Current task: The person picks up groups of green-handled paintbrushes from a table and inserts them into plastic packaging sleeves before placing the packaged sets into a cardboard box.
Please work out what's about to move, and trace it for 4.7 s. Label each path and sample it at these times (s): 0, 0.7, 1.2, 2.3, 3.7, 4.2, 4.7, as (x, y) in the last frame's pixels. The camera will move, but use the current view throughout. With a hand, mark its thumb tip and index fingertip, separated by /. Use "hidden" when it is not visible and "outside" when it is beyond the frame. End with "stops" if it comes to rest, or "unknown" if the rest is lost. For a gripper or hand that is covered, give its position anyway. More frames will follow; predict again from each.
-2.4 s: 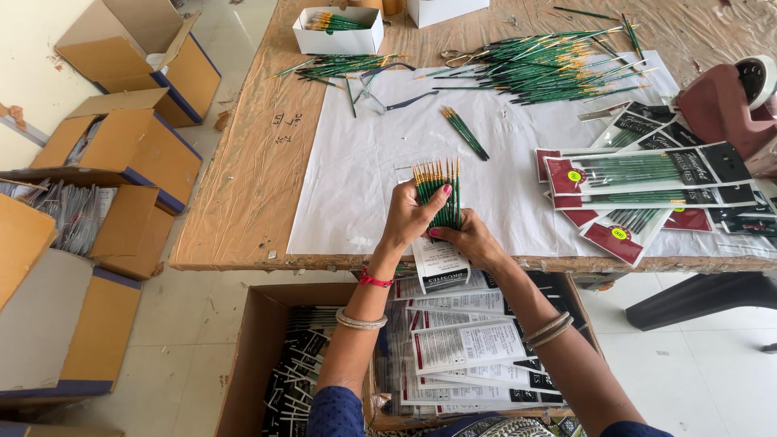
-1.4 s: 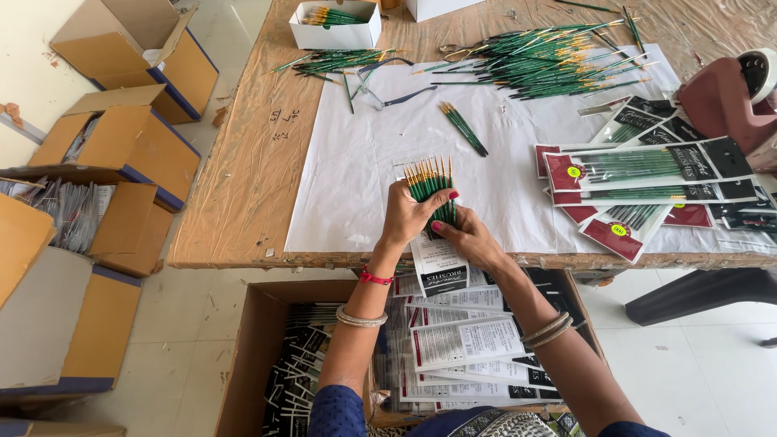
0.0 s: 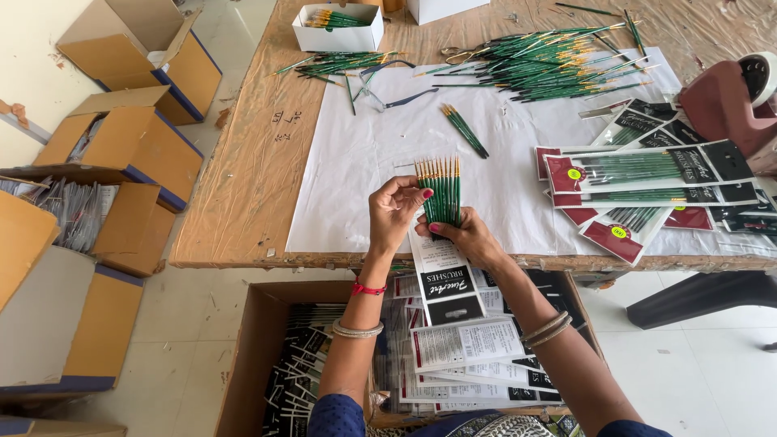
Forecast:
left hand: (428, 192)/(424, 183) (428, 191)/(434, 185) (434, 188)/(438, 185) (429, 187)/(441, 187) (423, 186)/(424, 182) stops

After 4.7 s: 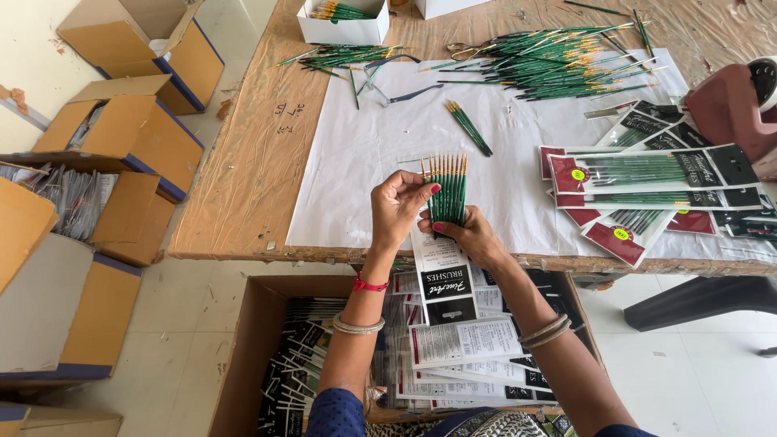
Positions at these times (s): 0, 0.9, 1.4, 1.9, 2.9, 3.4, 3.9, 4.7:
bunch of green paintbrushes: (447, 192) (446, 192) (445, 194) (442, 192) (436, 197) (435, 195) (428, 206) (435, 198)
single green paintbrush: hidden hidden hidden hidden hidden (442, 192) (363, 98) hidden
left hand: (434, 186)/(427, 184) (442, 187)/(446, 186) (445, 190)/(445, 183) (456, 214)/(451, 205) (450, 206)/(454, 198) (452, 199)/(453, 194) (369, 88)/(374, 72) (429, 120)/(436, 121)
right hand: (434, 227)/(423, 220) (433, 227)/(425, 227) (433, 229)/(424, 228) (434, 228)/(432, 235) (427, 234)/(428, 241) (426, 231)/(425, 235) (426, 234)/(413, 231) (424, 228)/(413, 227)

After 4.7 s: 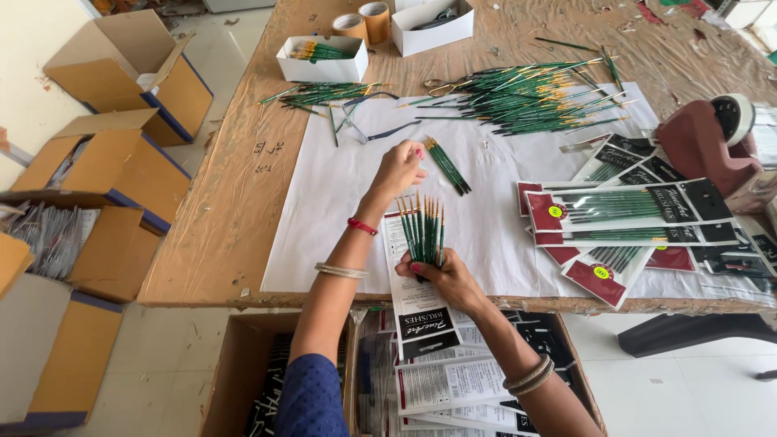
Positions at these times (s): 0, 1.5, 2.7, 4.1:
bunch of green paintbrushes: (424, 233) (424, 236) (400, 234) (433, 244)
printed plastic brush sleeve: (419, 285) (410, 285) (405, 293) (398, 268)
left hand: (416, 151)/(423, 152) (415, 227)/(417, 226) (400, 217)/(412, 209) (389, 235)/(431, 248)
right hand: (413, 264)/(402, 263) (411, 267)/(402, 255) (403, 271)/(390, 259) (430, 248)/(428, 253)

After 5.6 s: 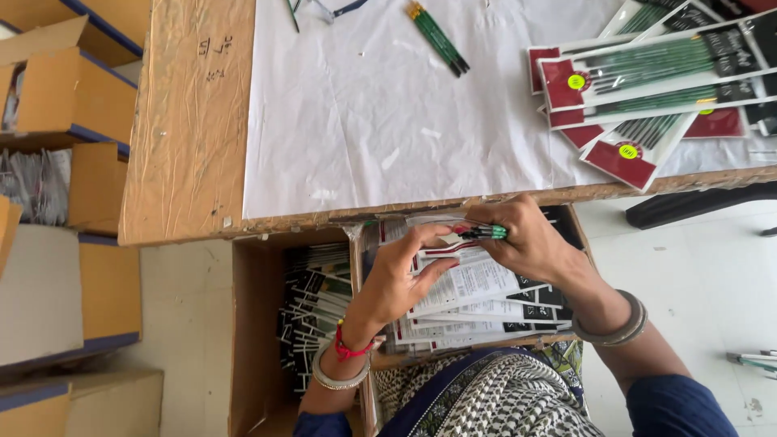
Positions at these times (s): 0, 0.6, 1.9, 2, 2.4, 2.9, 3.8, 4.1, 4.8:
bunch of green paintbrushes: (483, 232) (558, 278) hidden hidden hidden hidden hidden hidden hidden
printed plastic brush sleeve: (452, 261) (440, 228) (467, 254) (472, 259) (472, 274) (478, 275) (471, 284) (471, 287) (548, 293)
left hand: (456, 266)/(445, 230) (440, 254)/(458, 234) (458, 256)/(459, 243) (455, 250)/(455, 238) (459, 237)/(465, 231) (470, 266)/(477, 244) (442, 267)/(452, 257) (437, 278)/(451, 271) (541, 238)/(558, 222)
right hand: (482, 244)/(462, 215) (549, 264)/(511, 263) (471, 293)/(468, 291) (474, 299)/(469, 294) (519, 226)/(527, 209) (479, 253)/(477, 239) (510, 259)/(510, 259) (526, 266)/(506, 267) (534, 288)/(491, 275)

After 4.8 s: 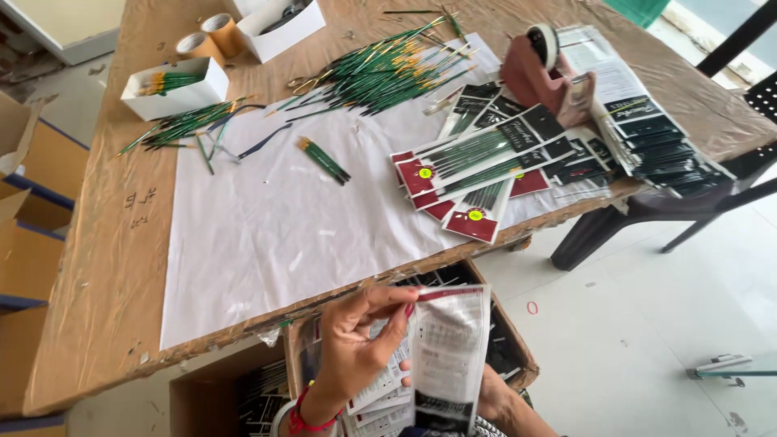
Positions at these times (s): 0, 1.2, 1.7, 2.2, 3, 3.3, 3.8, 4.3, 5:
printed plastic brush sleeve: (448, 358) (552, 299) (575, 281) (583, 292) (597, 292) (544, 274) (540, 259) (541, 290) (538, 294)
packaged green brush set: (480, 151) (480, 151) (481, 159) (492, 178) (578, 284) (538, 269) (539, 253) (539, 281) (534, 287)
packaged green brush set: (493, 175) (493, 175) (493, 175) (493, 175) (493, 175) (476, 167) (529, 195) (548, 225) (486, 238)
left hand: (406, 314)/(413, 298) (519, 215)/(510, 202) (467, 180)/(454, 146) (476, 193)/(461, 161) (553, 266)/(550, 270) (482, 187)/(453, 153) (506, 219)/(503, 216) (507, 250)/(507, 250) (461, 267)/(464, 215)
right hand: (449, 355)/(418, 350) (550, 313)/(549, 295) (561, 294)/(556, 287) (564, 303)/(571, 283) (572, 300)/(567, 276) (549, 277)/(541, 266) (532, 264)/(521, 246) (543, 287)/(522, 271) (543, 300)/(526, 287)

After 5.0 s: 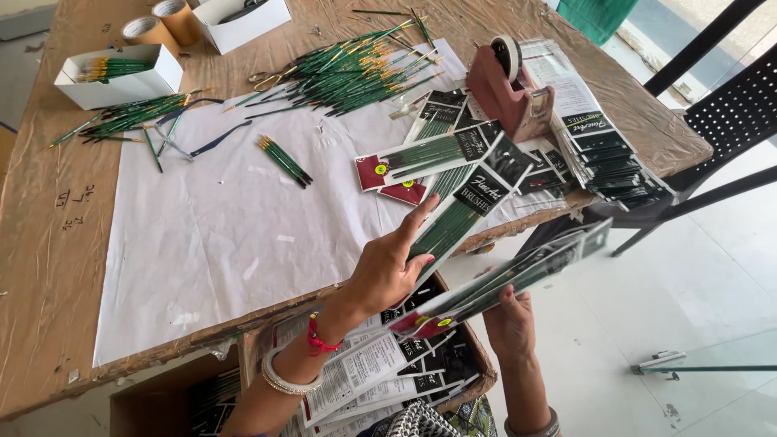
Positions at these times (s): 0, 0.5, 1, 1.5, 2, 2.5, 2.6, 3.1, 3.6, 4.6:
printed plastic brush sleeve: (504, 283) (515, 279) (521, 301) (531, 291) (378, 229) (91, 290) outside (221, 426) (216, 422) hidden
packaged green brush set: (500, 277) (510, 272) (518, 294) (528, 285) (374, 216) (84, 274) outside (217, 424) (213, 419) hidden
packaged green brush set: (455, 221) (492, 256) (514, 288) (523, 279) (350, 215) (55, 272) outside (214, 421) (213, 414) hidden
packaged green brush set: (429, 155) (429, 155) (438, 154) (490, 180) (376, 183) (106, 225) outside (218, 413) (213, 408) hidden
left hand: (430, 254)/(434, 199) (455, 274)/(471, 239) (418, 176)/(405, 141) (447, 201)/(450, 182) (378, 287)/(321, 211) (207, 274)/(188, 258) (95, 326)/(52, 310) (246, 426)/outside (258, 371)/(267, 361) (368, 273)/(366, 264)
right hand: (509, 289)/(492, 278) (506, 284)/(489, 257) (541, 293)/(529, 280) (529, 295)/(520, 272) (389, 219)/(411, 181) (128, 292)/(127, 216) (124, 315)/(114, 265) (408, 423)/(393, 408) (412, 433)/(396, 424) (454, 253)/(449, 237)

